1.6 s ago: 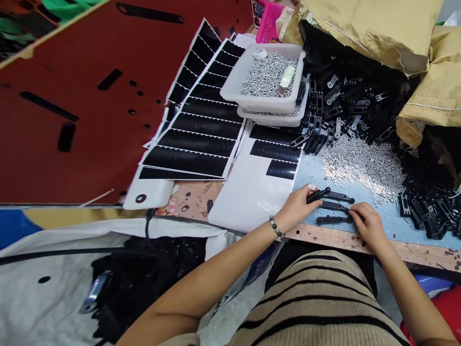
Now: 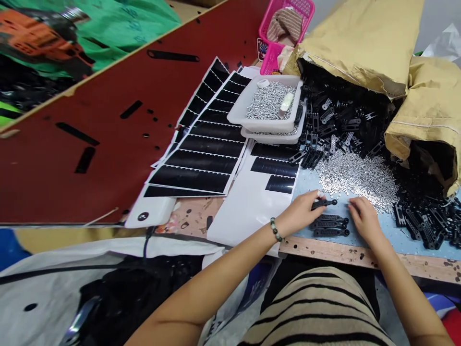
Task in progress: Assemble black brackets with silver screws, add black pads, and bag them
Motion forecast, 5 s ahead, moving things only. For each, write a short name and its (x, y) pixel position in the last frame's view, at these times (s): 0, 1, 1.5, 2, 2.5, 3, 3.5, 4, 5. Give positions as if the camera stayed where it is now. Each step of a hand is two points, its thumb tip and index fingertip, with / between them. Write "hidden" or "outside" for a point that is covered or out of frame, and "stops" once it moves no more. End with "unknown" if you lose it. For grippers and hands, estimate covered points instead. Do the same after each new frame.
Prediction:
black bracket: (323, 204) (328, 201) (328, 213) stops
black bracket: hidden hidden hidden (328, 165) (335, 177) (340, 180) (326, 187) (334, 199) (330, 205)
left hand: (325, 209)/(327, 204) (330, 202)/(335, 202) (326, 210)/(332, 211) (319, 180)/(323, 164) (340, 181)/(338, 183) (342, 185)/(338, 183) (326, 189)/(325, 193) (336, 200)/(339, 201) (334, 194)/(338, 192)
right hand: (350, 207)/(346, 205) (342, 205)/(338, 204) (339, 190)/(337, 188) (338, 172)/(333, 163) (393, 169)/(391, 167) (345, 182)/(344, 178) (340, 196)/(339, 199) (347, 207)/(342, 203) (352, 214)/(359, 195)

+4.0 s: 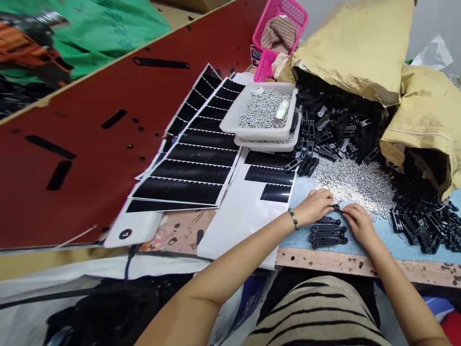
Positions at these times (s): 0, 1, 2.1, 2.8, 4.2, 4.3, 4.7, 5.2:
black bracket: (332, 207) (332, 213) (333, 215) (332, 217) stops
left hand: (334, 207)/(337, 208) (332, 202)/(335, 200) (329, 210)/(331, 210) (331, 220)/(330, 225) (374, 174)/(376, 174) (374, 171)/(375, 172) (338, 200)/(340, 199) (335, 234)/(333, 238)
right hand: (345, 214)/(340, 210) (350, 221)/(357, 202) (340, 213)/(336, 212) (334, 215)/(332, 218) (350, 220)/(345, 216) (343, 224)/(339, 224) (340, 230)/(335, 232) (369, 194)/(369, 189)

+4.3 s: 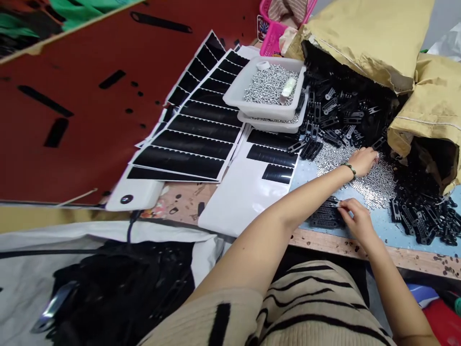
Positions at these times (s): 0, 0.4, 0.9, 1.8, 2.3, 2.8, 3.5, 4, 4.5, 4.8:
green electric screwdriver: (455, 305) (455, 305) (455, 305) (455, 305) hidden hidden (446, 261) (398, 211) (379, 199) (372, 214)
left hand: (377, 162)/(378, 162) (339, 185)/(342, 184) (333, 218)/(330, 222) (334, 219)/(333, 223) (333, 219)/(332, 222) (332, 225)/(332, 199) (331, 226)/(333, 195) (330, 228)/(333, 198) stops
right hand: (342, 209)/(337, 209) (338, 215)/(333, 217) (370, 184)/(370, 178) (350, 222)/(346, 217) (339, 228)/(335, 230) (337, 232)/(334, 229) (460, 257)/outside (374, 200)/(378, 196) (353, 196)/(354, 192) (356, 210)/(355, 205)

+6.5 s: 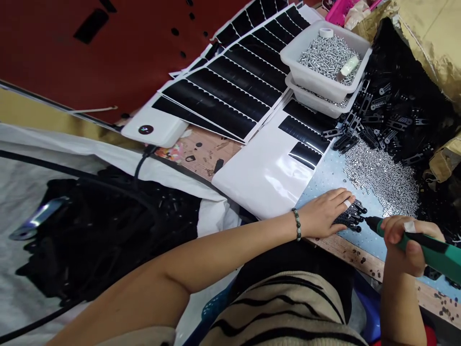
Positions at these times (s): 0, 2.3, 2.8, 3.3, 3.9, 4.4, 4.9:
green electric screwdriver: (426, 249) (433, 260) hidden hidden hidden hidden hidden
white backing sheet with black pads: (275, 161) (275, 161) (275, 161) (275, 161) (267, 183) (269, 187) (277, 186)
left hand: (348, 230)/(356, 201) (348, 231)/(356, 203) (345, 233)/(353, 203) (317, 202)/(318, 170) (246, 163)/(240, 157) (260, 166)/(263, 157) (277, 164)/(283, 165)
right hand: (411, 244)/(407, 237) (397, 247)/(394, 241) unknown

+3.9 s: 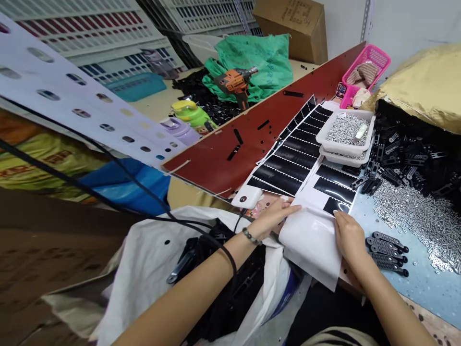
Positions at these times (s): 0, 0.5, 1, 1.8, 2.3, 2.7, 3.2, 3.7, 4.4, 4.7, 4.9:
white backing sheet with black pads: (317, 223) (319, 226) (325, 225) (330, 224) (320, 218) (325, 204) stops
strip of black pads: (336, 207) (336, 207) hidden hidden hidden (348, 207) (353, 237) (366, 282) (370, 283) stops
left hand: (303, 209)/(297, 205) (312, 210)/(312, 203) (323, 206)/(327, 206) (334, 194)/(336, 190) (315, 194)/(310, 174) (352, 183)/(364, 197) (370, 235)/(378, 232) (367, 268)/(380, 268) (369, 268)/(383, 267) stops
right hand: (338, 223)/(332, 214) (327, 214)/(336, 193) (332, 209)/(336, 186) (339, 188)/(337, 188) (370, 169)/(369, 180) (348, 215)/(347, 200) (401, 237)/(402, 247) (398, 257)/(401, 268) (398, 257)/(400, 267) (397, 256)/(400, 267) (393, 257)/(405, 265)

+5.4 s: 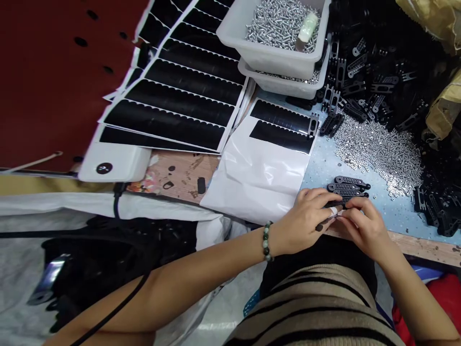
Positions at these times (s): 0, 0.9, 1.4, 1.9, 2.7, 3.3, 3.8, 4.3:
strip of black pads: (326, 222) (325, 224) (322, 212) (323, 219) (327, 217) (322, 215) (318, 213) (322, 210)
left hand: (334, 220)/(342, 218) (323, 216)/(337, 206) (327, 210)/(336, 210) (322, 212)/(338, 200) (327, 212)/(341, 198) (315, 196)/(334, 184) (318, 209)/(335, 192) (322, 206)/(337, 190)
right hand: (342, 220)/(338, 221) (350, 196)/(351, 205) (337, 213)/(332, 210) (351, 192)/(354, 200) (350, 190)/(360, 194) (352, 189)/(355, 197) (348, 185)/(352, 195) (342, 185)/(353, 193)

